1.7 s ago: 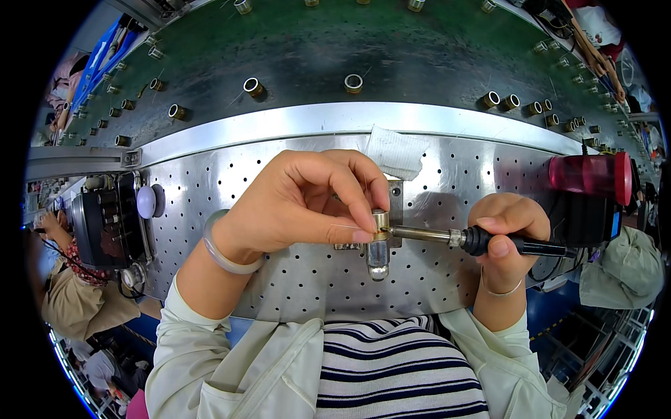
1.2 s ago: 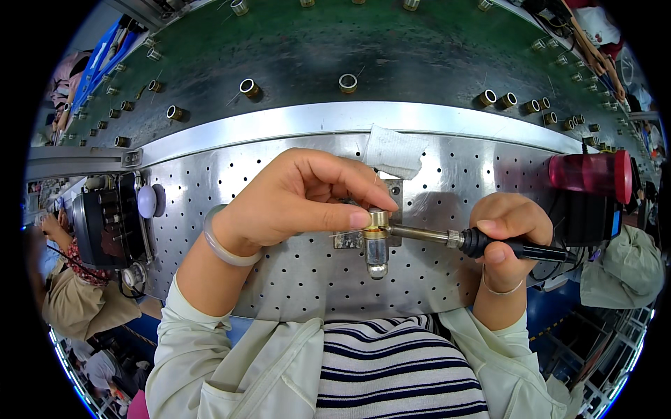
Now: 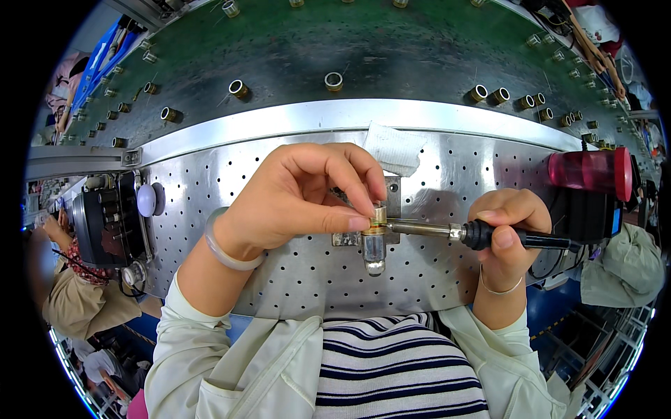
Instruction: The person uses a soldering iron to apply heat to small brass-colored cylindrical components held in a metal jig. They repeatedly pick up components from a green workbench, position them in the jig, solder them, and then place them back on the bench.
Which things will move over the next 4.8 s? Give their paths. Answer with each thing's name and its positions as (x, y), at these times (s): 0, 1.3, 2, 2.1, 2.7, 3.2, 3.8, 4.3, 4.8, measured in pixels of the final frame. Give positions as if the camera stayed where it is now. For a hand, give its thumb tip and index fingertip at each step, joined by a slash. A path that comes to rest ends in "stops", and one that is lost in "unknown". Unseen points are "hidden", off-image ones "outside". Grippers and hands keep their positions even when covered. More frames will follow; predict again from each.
black-handled soldering iron: (478, 235) (473, 239) (494, 226) (490, 219) (495, 226) (506, 234) (516, 234) (512, 218) (497, 225)
brass cylindrical component: (377, 217) (372, 218) (353, 164) (270, 86) hidden hidden hidden hidden hidden
brass cylindrical component: (499, 96) (499, 96) (499, 96) (499, 96) (499, 96) (499, 96) (499, 86) (448, 141) (362, 226)
left hand: (362, 232)/(367, 210) (360, 224)/(384, 201) (330, 164)/(348, 135) (265, 98)/(270, 76) (314, 62)/(316, 41) (437, 103)/(431, 80) (459, 97)/(458, 80) (374, 210)/(395, 194) (363, 219)/(380, 200)
right hand: (491, 235)/(490, 218) (476, 248)/(486, 226) (514, 222)/(508, 212) (510, 214)/(504, 206) (512, 214)/(508, 216) (521, 220)/(519, 227) (530, 222)/(525, 227) (532, 208)/(518, 209) (519, 211)/(508, 216)

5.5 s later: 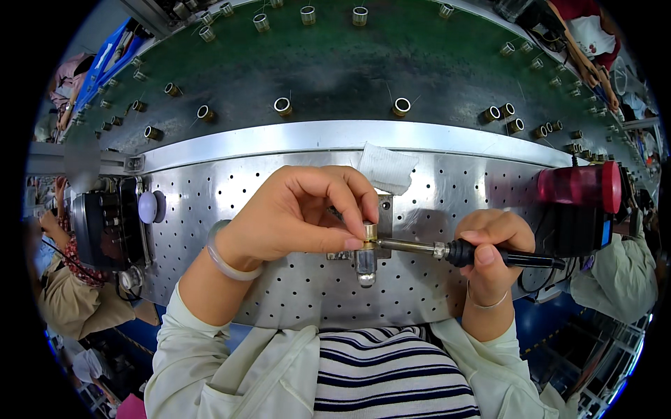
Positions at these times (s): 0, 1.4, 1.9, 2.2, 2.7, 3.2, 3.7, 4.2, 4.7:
black-handled soldering iron: (461, 252) (462, 254) (472, 246) (463, 248) (462, 250) (459, 253) (460, 253) (479, 242) (469, 230)
brass cylindrical component: (369, 235) (369, 233) (367, 232) (368, 234) (368, 233) (364, 233) (366, 232) (347, 172) hidden
left hand: (356, 251)/(357, 235) (359, 248)/(382, 218) (345, 243)/(372, 205) (362, 245)/(368, 221) (354, 252)/(352, 236) (353, 244)/(370, 223) (356, 243)/(377, 217) (329, 173)/(341, 149) (237, 66)/(232, 39)
right hand: (473, 250)/(472, 239) (473, 252)/(475, 241) (490, 238)/(484, 231) (479, 243)/(474, 233) (474, 250)/(472, 236) (465, 258)/(469, 240) (469, 256)/(472, 241) (497, 236)/(493, 232) (484, 223)/(483, 222)

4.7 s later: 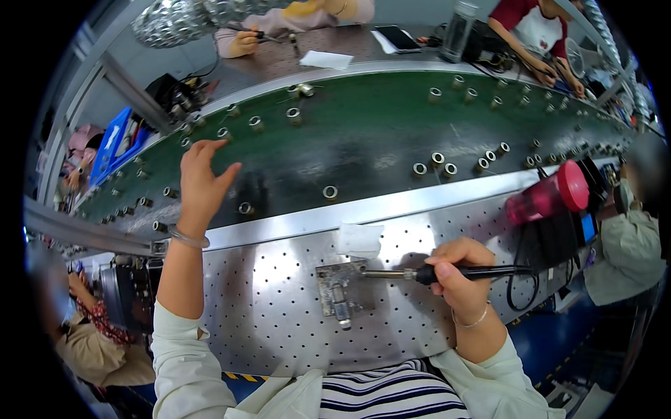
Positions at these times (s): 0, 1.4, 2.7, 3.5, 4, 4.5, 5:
black-handled soldering iron: (427, 274) (424, 292) (422, 295) (422, 293) (427, 289) (428, 289) (422, 291)
brass cylindrical component: (419, 170) (343, 290) stops
left hand: (235, 167)/(227, 144) (340, 295)/(345, 276) (340, 306)/(332, 294) (338, 296)/(352, 279) (339, 301)/(355, 278) (335, 299)/(352, 272) (337, 302)/(338, 291)
right hand: (438, 266)/(439, 265) (433, 285)/(433, 282) (427, 300)/(431, 284) (424, 297)/(428, 282) (435, 288)/(437, 279) (438, 284)/(435, 276) (430, 289)/(430, 279)

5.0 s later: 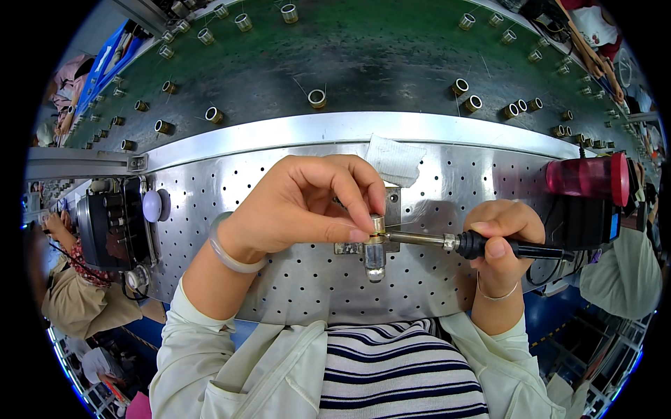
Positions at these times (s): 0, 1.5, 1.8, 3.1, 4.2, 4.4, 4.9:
black-handled soldering iron: (472, 244) (490, 233) (488, 223) (489, 222) (469, 245) stops
brass cylindrical component: (376, 227) (372, 225) (226, 78) hidden hidden hidden hidden
brass cylindrical component: (459, 87) (459, 87) (459, 87) (381, 236) (376, 227) stops
left hand: (360, 243)/(365, 227) (360, 231)/(388, 188) (238, 89)/(238, 72) (353, 227)/(380, 213) (359, 246)/(360, 231) (359, 245)/(360, 231) (362, 232)/(384, 212)
right hand: (485, 245)/(482, 230) (507, 226)/(504, 223) (506, 214)/(501, 215) (507, 209)/(502, 215) (477, 248)/(479, 231) (474, 248)/(479, 231) (474, 252)/(478, 235)

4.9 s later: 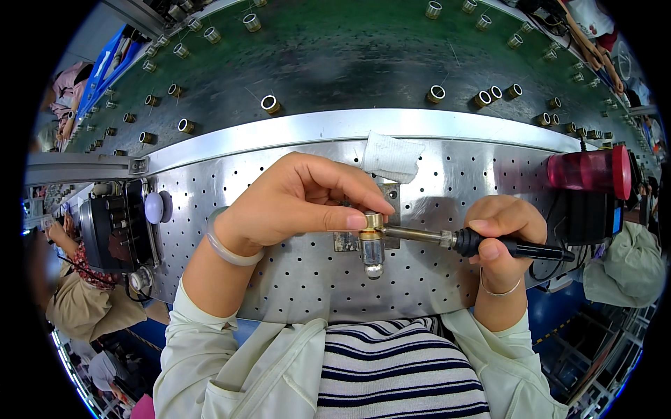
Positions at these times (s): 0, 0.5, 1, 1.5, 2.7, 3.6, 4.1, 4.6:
black-handled soldering iron: (469, 242) (486, 233) (478, 236) (482, 235) (469, 236) stops
left hand: (362, 228)/(384, 208) (360, 234)/(383, 206) (358, 230)/(384, 202) (369, 233)/(393, 209) (359, 241)/(362, 224) (357, 227)/(381, 206) (357, 229)/(380, 208) (357, 237)/(379, 206)
right hand: (475, 247)/(479, 229) (503, 229)/(498, 217) (495, 230)/(491, 222) (499, 227)/(492, 220) (481, 241)/(480, 220) (476, 238)/(478, 224) (475, 242)/(479, 225) (485, 236)/(484, 224)

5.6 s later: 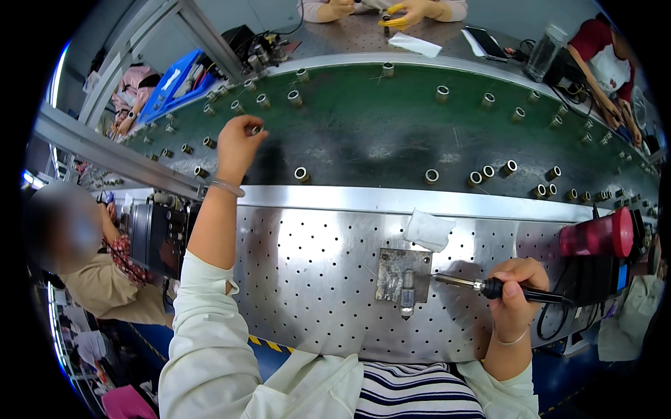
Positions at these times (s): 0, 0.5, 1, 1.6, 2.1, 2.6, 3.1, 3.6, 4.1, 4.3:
black-handled soldering iron: (493, 288) (496, 283) (509, 281) (498, 285) (481, 292) (482, 294) (481, 296) (481, 295) (487, 292) (493, 290)
brass cylindrical component: (475, 179) (475, 179) (464, 180) (409, 277) stops
left hand: (266, 137)/(260, 126) (397, 161)/(403, 142) (456, 188)/(455, 174) (397, 273)/(419, 268) (406, 282)/(413, 271) (400, 289)/(403, 278) (402, 288)/(404, 277) (402, 282)/(420, 267) (404, 286)/(421, 267) (400, 278)/(422, 254)
right hand: (507, 284)/(504, 277) (508, 279)/(506, 276) (522, 272)/(518, 275) (512, 277)/(507, 278) (493, 287)/(491, 282) (488, 297)/(492, 285) (485, 301)/(491, 286) (483, 302)/(490, 287) (496, 293)/(498, 284) (504, 288)/(504, 280)

